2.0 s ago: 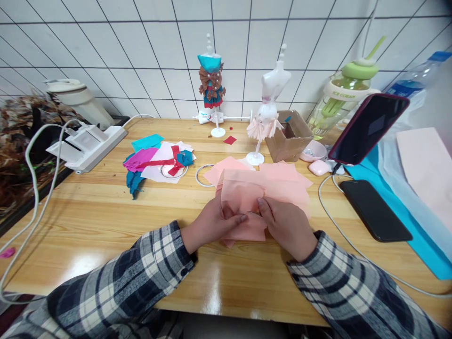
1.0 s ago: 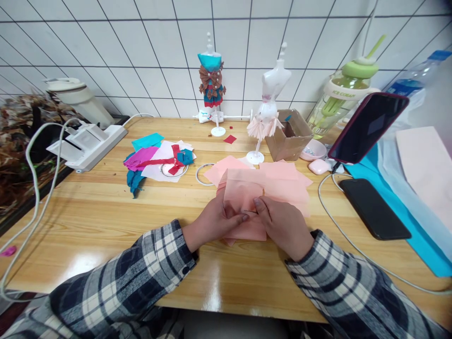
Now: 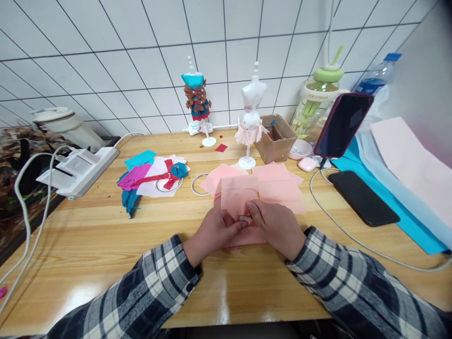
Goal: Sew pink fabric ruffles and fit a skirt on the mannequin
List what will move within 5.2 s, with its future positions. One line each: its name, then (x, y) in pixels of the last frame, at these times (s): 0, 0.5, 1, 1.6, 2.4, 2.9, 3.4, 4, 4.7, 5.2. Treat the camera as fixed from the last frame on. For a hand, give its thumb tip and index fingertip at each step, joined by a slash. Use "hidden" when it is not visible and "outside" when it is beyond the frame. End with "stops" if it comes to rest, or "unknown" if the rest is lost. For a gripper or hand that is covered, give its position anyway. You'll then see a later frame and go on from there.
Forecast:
left hand: (253, 222)/(241, 210) (243, 215)/(239, 199) (248, 218)/(242, 197) (247, 218)/(239, 199) (244, 215)/(236, 192) (246, 217)/(238, 192) (247, 219)/(241, 199) (247, 223)/(244, 199) (249, 224)/(244, 194) (249, 225)/(248, 202)

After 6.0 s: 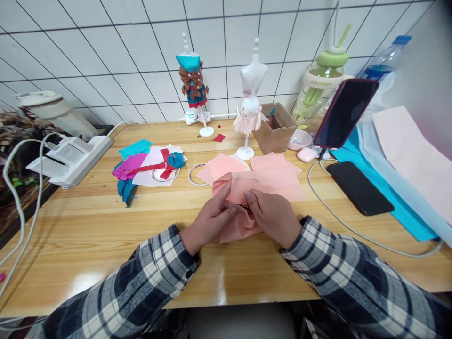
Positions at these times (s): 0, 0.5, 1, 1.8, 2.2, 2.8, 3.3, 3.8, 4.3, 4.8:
black thread snips: hidden hidden hidden hidden (266, 201) (282, 178) (277, 183) (248, 198) (243, 208) (244, 205)
pink fabric square: (239, 186) (238, 187) (236, 188) (234, 189) (234, 163) (226, 151) (134, 145) (122, 129) stops
pink fabric square: hidden hidden hidden hidden (242, 217) (253, 198) (259, 205) (236, 212) (236, 225) (236, 226)
pale whitish-pink fabric piece: hidden hidden hidden hidden (238, 162) (238, 162) (238, 162) (238, 162) (237, 158) (144, 133)
left hand: (241, 208)/(239, 180) (242, 210)/(238, 180) (244, 212)/(247, 185) (244, 211)/(246, 190) (229, 194)/(233, 183) (214, 189)/(219, 185) (142, 169)/(139, 168) (214, 158)/(219, 151) (228, 159)/(227, 159) (116, 114)/(108, 112)
right hand: (246, 194)/(251, 207) (246, 194)/(251, 206) (245, 195)/(249, 206) (246, 195)/(250, 207) (255, 211)/(255, 210) (274, 177)/(268, 175) (275, 182)/(273, 182) (241, 200)/(238, 181) (241, 210)/(234, 200) (245, 206)/(237, 199)

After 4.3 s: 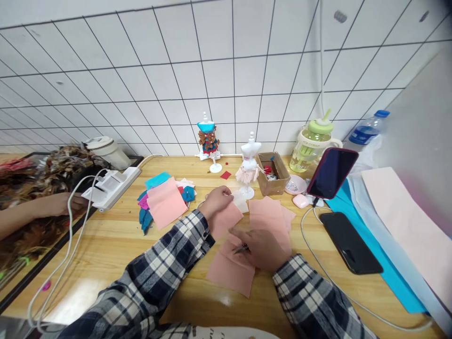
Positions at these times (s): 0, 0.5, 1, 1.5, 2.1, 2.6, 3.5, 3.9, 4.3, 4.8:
black thread snips: (241, 249) (241, 246) (269, 229) (278, 226) (261, 229) (240, 234) (247, 230) (251, 229) (262, 225) (276, 219)
pink fabric square: (270, 217) (270, 217) (270, 217) (271, 224) (257, 226) (233, 249) (235, 238) (233, 238) (207, 211) (233, 226)
pink fabric square: (232, 267) (232, 268) (237, 261) (240, 236) (167, 194) (159, 197) hidden hidden hidden hidden
pink fabric square: (226, 218) (226, 218) (226, 218) (219, 224) (164, 197) (156, 201) hidden hidden hidden hidden
pink fabric square: hidden hidden hidden hidden hidden (225, 223) (169, 201) stops
pale whitish-pink fabric piece: (239, 200) (170, 180) (165, 202) (163, 201) hidden hidden hidden hidden hidden hidden
left hand: (232, 199)/(232, 199) (153, 169)/(148, 164) (168, 201)/(166, 193) (214, 231)/(222, 227) (159, 210)/(156, 195) (219, 243)/(220, 219) (170, 201)/(149, 186) (222, 228)/(223, 225) (200, 222)/(194, 199) (222, 233)/(223, 211)
right hand: (238, 251)/(234, 239) (242, 248)/(236, 238) (259, 234)/(260, 214) (274, 227)/(274, 220) (260, 229)/(258, 224) (230, 236)/(231, 238) (237, 232)/(242, 232) (243, 232)/(240, 227) (251, 223)/(246, 227) (255, 227)/(253, 217)

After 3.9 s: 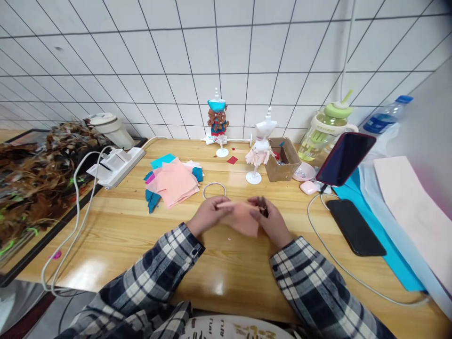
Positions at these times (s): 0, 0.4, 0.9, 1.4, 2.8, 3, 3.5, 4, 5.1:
black thread snips: (263, 207) (274, 204) (287, 200) stops
pink fabric square: (242, 218) (213, 193) (239, 211) (241, 206) (243, 213) (245, 213) (245, 214) (246, 211) (246, 215)
left hand: (231, 207)/(231, 205) (210, 200)/(202, 179) (230, 213)/(231, 192) (232, 226)/(232, 224) (233, 223)/(240, 217) (238, 229)/(240, 226) (238, 227)/(240, 227) (238, 227)/(239, 226) (235, 221)/(239, 208)
right hand: (253, 212)/(249, 208) (260, 204)/(254, 208) (264, 209)/(262, 199) (254, 231)/(244, 211) (253, 223)/(247, 218) (252, 222)/(244, 216) (255, 222)/(246, 216) (259, 216)/(254, 210) (258, 221)/(249, 213)

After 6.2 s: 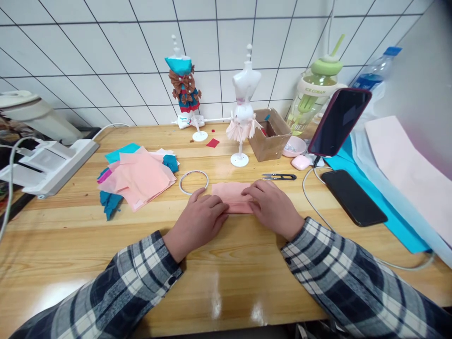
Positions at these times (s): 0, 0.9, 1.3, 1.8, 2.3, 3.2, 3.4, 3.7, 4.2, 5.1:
pink fabric square: (232, 198) (229, 201) (227, 198) (227, 204) (227, 209) (233, 204) (232, 202) (231, 200) stops
left hand: (226, 213)/(229, 212) (226, 216)/(224, 207) (214, 205)/(219, 195) (216, 207)/(222, 207) (219, 211)/(223, 203) (222, 209)/(215, 181) (221, 207)/(218, 187) (243, 243)/(245, 208) (244, 246)/(244, 211) (221, 208)/(224, 210)
right hand: (247, 203)/(242, 198) (241, 212)/(241, 204) (248, 200)/(240, 198) (241, 220)/(233, 211) (239, 237)/(231, 221) (247, 199)/(240, 187) (243, 192)/(237, 184) (242, 189)/(236, 182) (245, 185)/(239, 178) (245, 217)/(242, 209)

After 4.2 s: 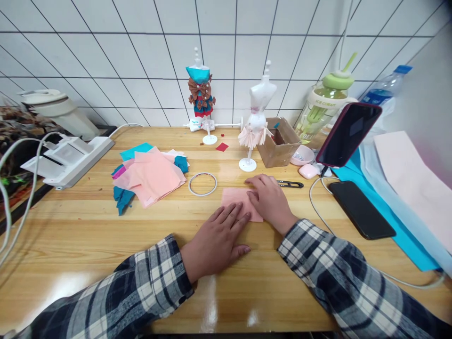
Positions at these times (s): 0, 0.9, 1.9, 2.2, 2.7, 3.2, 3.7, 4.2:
left hand: (251, 250)/(251, 215) (229, 210)/(232, 213) (223, 212)/(230, 210) (224, 208)/(228, 202) (234, 220)/(241, 198) (250, 244)/(246, 210) (237, 218)/(239, 210) (230, 211)/(232, 214)
right hand: (253, 190)/(247, 182) (252, 221)/(249, 213) (253, 213)/(248, 214) (252, 212)/(248, 205) (252, 205)/(246, 190) (254, 201)/(252, 187) (247, 214)/(246, 214) (248, 209)/(246, 208)

